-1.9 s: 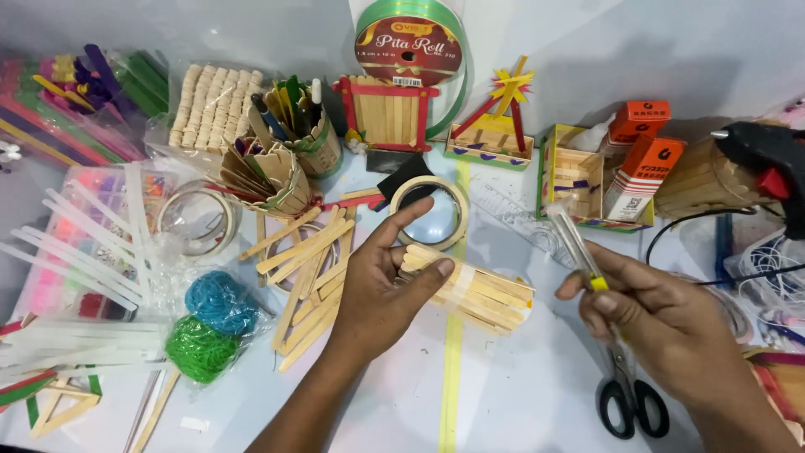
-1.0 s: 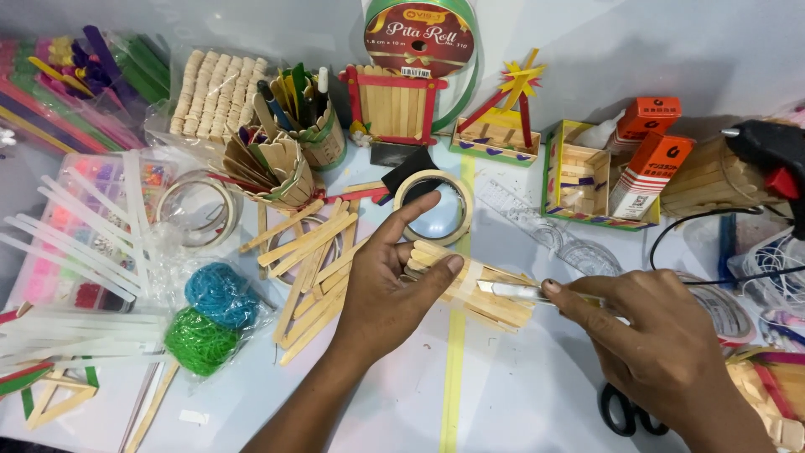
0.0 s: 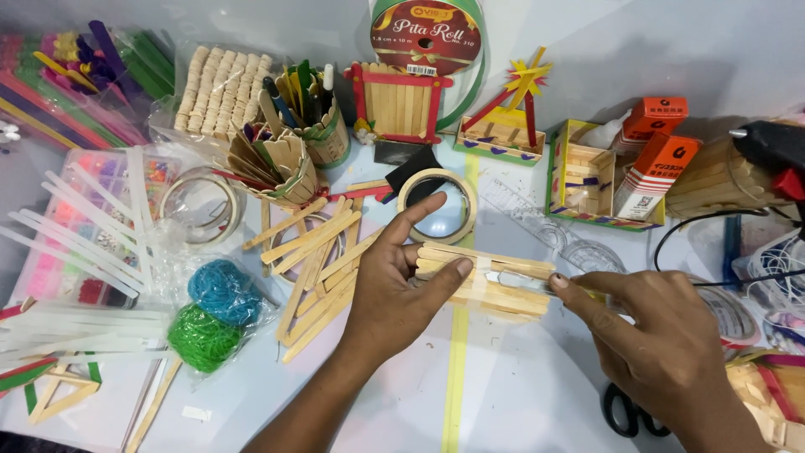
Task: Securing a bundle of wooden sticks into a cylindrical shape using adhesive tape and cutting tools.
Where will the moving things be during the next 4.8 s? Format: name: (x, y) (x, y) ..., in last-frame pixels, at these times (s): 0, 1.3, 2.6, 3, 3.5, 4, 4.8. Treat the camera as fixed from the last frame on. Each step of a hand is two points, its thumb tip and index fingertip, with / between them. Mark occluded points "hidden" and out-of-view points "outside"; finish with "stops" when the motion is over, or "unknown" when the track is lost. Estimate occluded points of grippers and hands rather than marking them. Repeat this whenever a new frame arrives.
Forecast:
taped bundle of wooden sticks: (482, 282) (477, 290) (503, 288) (502, 289) (496, 287) stops
clear utility knife with yellow slider: (562, 287) (518, 297) (559, 206) (539, 278) (536, 279) (543, 267) (588, 347)
left hand: (465, 262)/(447, 196) (478, 292)/(465, 207) (492, 290)/(485, 214) (494, 290)/(481, 211) (498, 306)/(476, 205) (497, 311)/(473, 207) (487, 310)/(471, 208)
right hand: (602, 301)/(559, 283) (509, 295)/(503, 285) (535, 221)/(525, 213) (513, 297)/(497, 300) (514, 296)/(525, 316) (524, 274)/(552, 293) (581, 361)/(582, 355)

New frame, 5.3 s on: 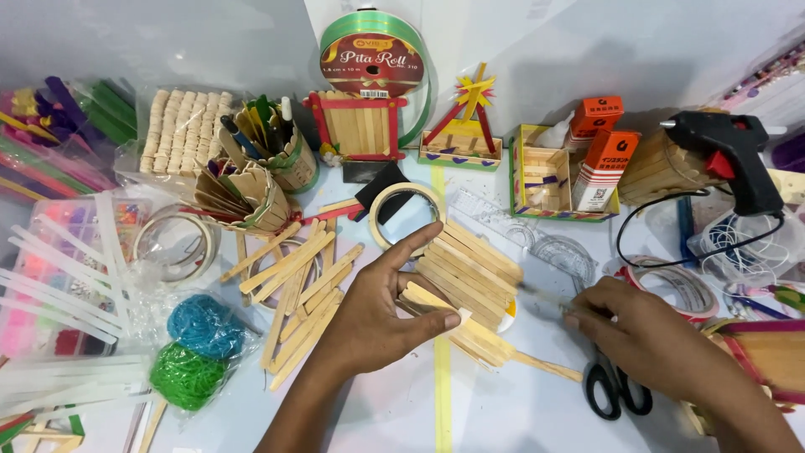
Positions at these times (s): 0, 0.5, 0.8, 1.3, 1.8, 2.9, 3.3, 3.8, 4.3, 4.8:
taped bundle of wooden sticks: (462, 293) (465, 296) (463, 296) (464, 300) (460, 312) stops
clear utility knife with yellow slider: (566, 306) hidden hidden hidden hidden (548, 278) stops
left hand: (458, 317)/(443, 224) (460, 316)/(445, 227) (460, 318)/(442, 226) (460, 314)/(432, 220) (456, 300)/(428, 217) (451, 303)/(433, 227) (450, 301)/(434, 228) (449, 293)/(433, 229) (454, 288)/(428, 227) (457, 291)/(432, 228)
right hand: (570, 315)/(575, 330) (511, 274)/(512, 253) (491, 275)/(497, 250) (498, 270)/(496, 269) (505, 307)/(504, 298) (515, 322)/(526, 317) (518, 323)/(529, 320) (517, 327)/(526, 322) (514, 330)/(523, 324) (514, 335)/(520, 325)

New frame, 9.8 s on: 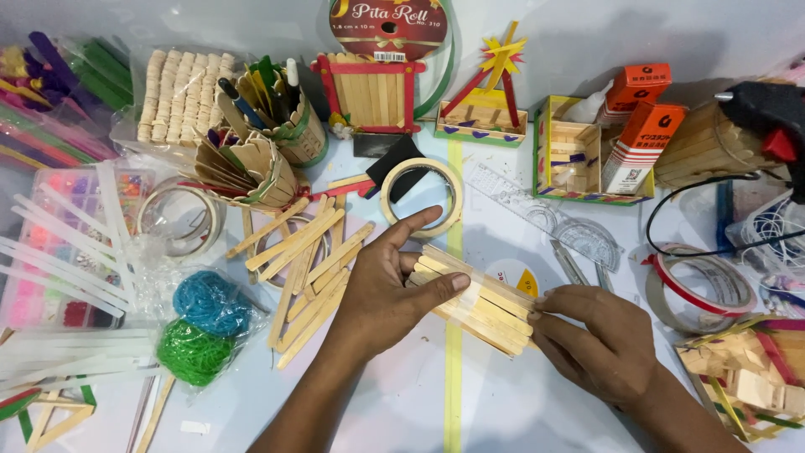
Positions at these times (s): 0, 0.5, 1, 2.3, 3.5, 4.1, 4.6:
taped bundle of wooden sticks: (473, 299) (475, 298) (473, 300) (470, 297) (469, 307) (422, 281) (428, 276)
left hand: (464, 276)/(443, 209) (464, 277)/(441, 210) (463, 277)/(443, 211) (459, 272)/(439, 206) (474, 309)/(448, 216) (429, 285)/(397, 183) (430, 273)/(402, 193)
right hand: (534, 329)/(539, 319) (538, 325)/(545, 311) (529, 323)/(523, 291) (546, 331)/(527, 273) (518, 299)/(521, 290) (502, 328)/(505, 252) (521, 323)/(521, 263)

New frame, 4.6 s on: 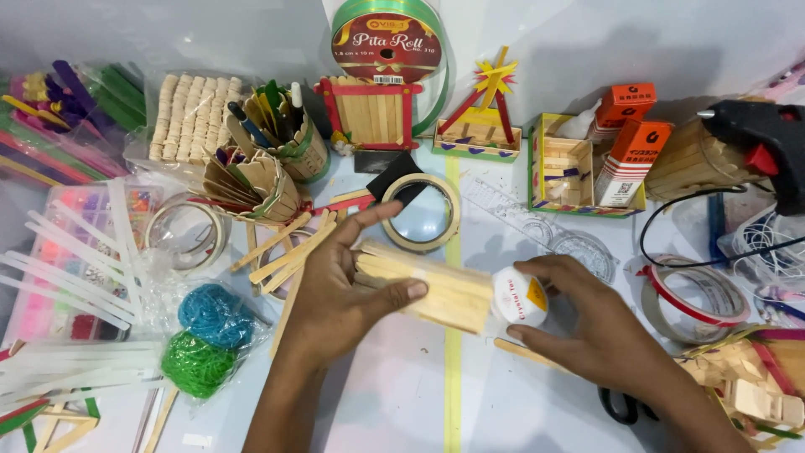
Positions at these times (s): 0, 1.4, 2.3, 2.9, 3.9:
taped bundle of wooden sticks: (424, 287) (442, 287) (444, 291) (443, 289) (440, 285)
white round Crystal Tec spool: (519, 298) (513, 298) (502, 298) stops
left hand: (425, 283)/(399, 208) (441, 277)/(422, 219) (445, 281)/(429, 225) (443, 281)/(428, 221) (442, 280)/(421, 209)
right hand: (516, 333)/(515, 275) (504, 335)/(509, 261) (504, 323)/(507, 273) (508, 316)/(515, 285) (508, 316)/(509, 282)

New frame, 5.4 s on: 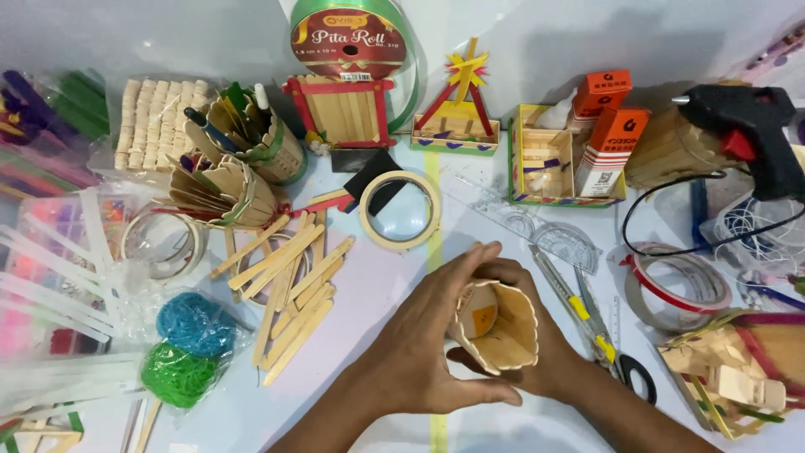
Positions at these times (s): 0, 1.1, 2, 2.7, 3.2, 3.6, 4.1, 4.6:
taped bundle of wooden sticks: (494, 327) (441, 279) (396, 267) (393, 270) (374, 261) (336, 250) (383, 266) (475, 259)
white round Crystal Tec spool: (478, 315) hidden hidden (449, 339) (436, 341) (425, 342) (401, 366) (401, 366)
left hand: (516, 405)/(485, 247) (472, 297)/(408, 201) (402, 257)/(401, 223) (409, 265)/(392, 222) (383, 248)/(381, 221) (309, 244)/(317, 197) (338, 257)/(379, 214) (390, 271)/(361, 231)
right hand: (456, 361)/(476, 272) (449, 359)/(470, 248) (435, 308)/(456, 329) (430, 321)/(432, 328) (417, 326)/(423, 322) (470, 344)/(462, 337) (450, 313)/(461, 257) (494, 263)/(503, 228)

